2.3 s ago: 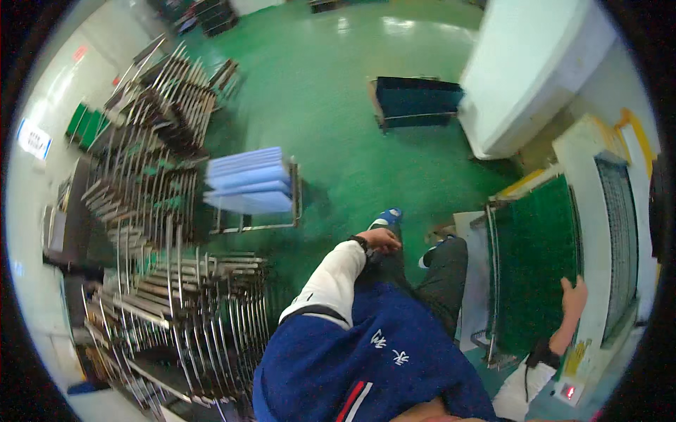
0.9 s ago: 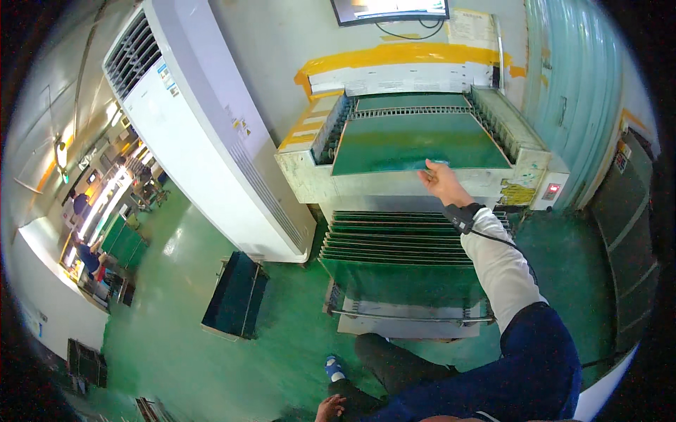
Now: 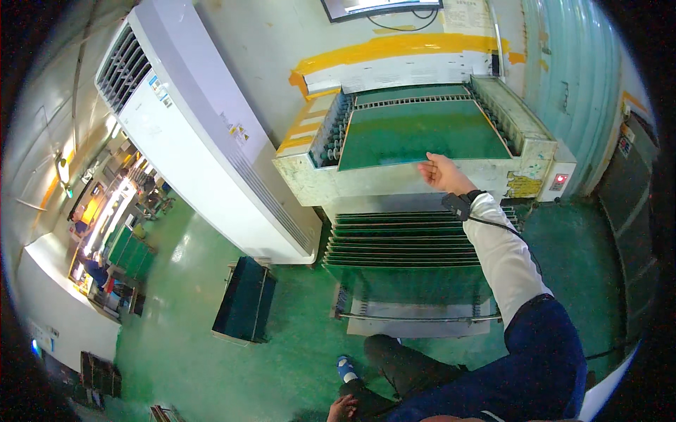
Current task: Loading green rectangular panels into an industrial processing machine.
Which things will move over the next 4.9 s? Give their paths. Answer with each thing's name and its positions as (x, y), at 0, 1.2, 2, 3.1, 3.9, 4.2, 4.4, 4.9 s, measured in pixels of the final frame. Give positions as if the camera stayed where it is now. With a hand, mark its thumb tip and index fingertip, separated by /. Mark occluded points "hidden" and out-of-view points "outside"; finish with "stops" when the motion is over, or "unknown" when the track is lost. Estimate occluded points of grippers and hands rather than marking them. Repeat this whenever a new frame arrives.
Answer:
left hand: (347, 399)/(349, 395) (351, 395)/(353, 394) (352, 390)/(356, 387) (348, 387)/(350, 387) (351, 389)/(353, 387) (323, 374)/(323, 371) outside outside
right hand: (430, 154)/(423, 162) (427, 292)/(421, 278) (420, 277)/(427, 268) (417, 277)/(425, 268) stops

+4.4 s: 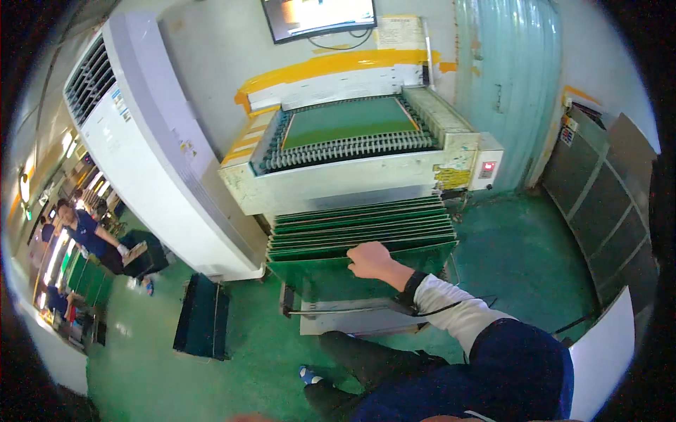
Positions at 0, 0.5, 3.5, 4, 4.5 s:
green rectangular panel: (357, 276) (352, 277) (347, 275) (344, 262) (323, 167)
left hand: outside/(235, 418) outside unknown
right hand: (350, 268)/(356, 262) (349, 269)/(354, 262) (349, 266)/(354, 257) (346, 239)/(348, 224) (405, 118)/(399, 117)

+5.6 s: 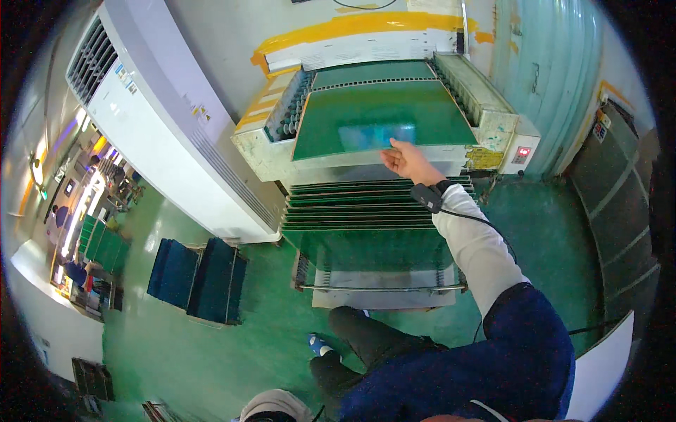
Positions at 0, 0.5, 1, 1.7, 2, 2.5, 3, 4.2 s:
green rectangular panel: (380, 118) (379, 112) (309, 140) stops
green rectangular panel: (375, 249) (375, 249) (375, 249) (375, 249) (375, 249) (365, 248) (359, 255) (360, 254)
left hand: outside outside (234, 340)/(227, 337) (317, 363)/(320, 366) (321, 358)/(323, 363) (324, 355)/(326, 358) stops
right hand: (392, 141)/(389, 145) (389, 138)/(383, 143) (386, 145)/(381, 156) (376, 252)/(368, 241) (375, 238)/(373, 231) (379, 234)/(381, 223) (377, 242)/(379, 223) (376, 239)/(382, 226)

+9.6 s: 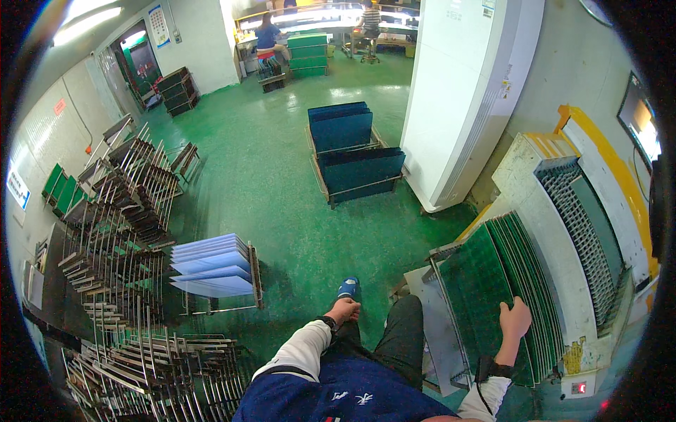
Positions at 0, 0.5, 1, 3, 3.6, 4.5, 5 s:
green rectangular panel: (478, 296) (479, 297) (479, 297) (480, 298) (481, 298) (597, 243) (592, 250)
right hand: (504, 307)/(518, 301) (504, 308)/(518, 301) (504, 308)/(517, 302) (505, 306)/(517, 305) (505, 308)/(516, 307) (630, 289)/(630, 284) (591, 279)/(590, 280)

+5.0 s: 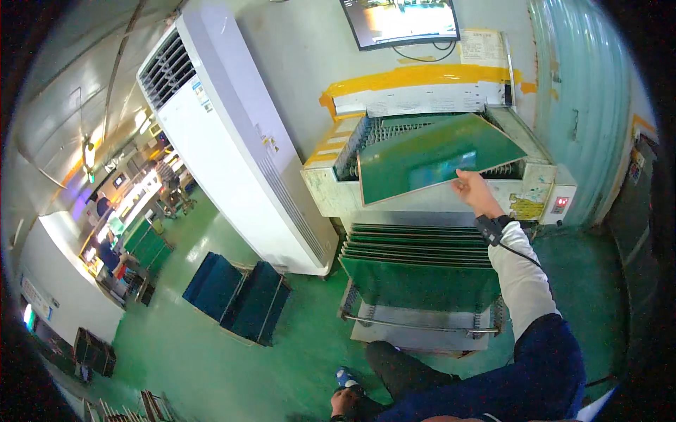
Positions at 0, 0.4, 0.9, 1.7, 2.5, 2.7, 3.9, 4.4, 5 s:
green rectangular panel: (433, 158) (433, 155) (432, 149) (424, 141) stops
right hand: (458, 171)/(458, 172) (446, 175)/(442, 180) (427, 180)/(430, 173) (418, 183)/(422, 171) (420, 289)/(415, 268) (419, 283)/(419, 269) (424, 276)/(431, 266) stops

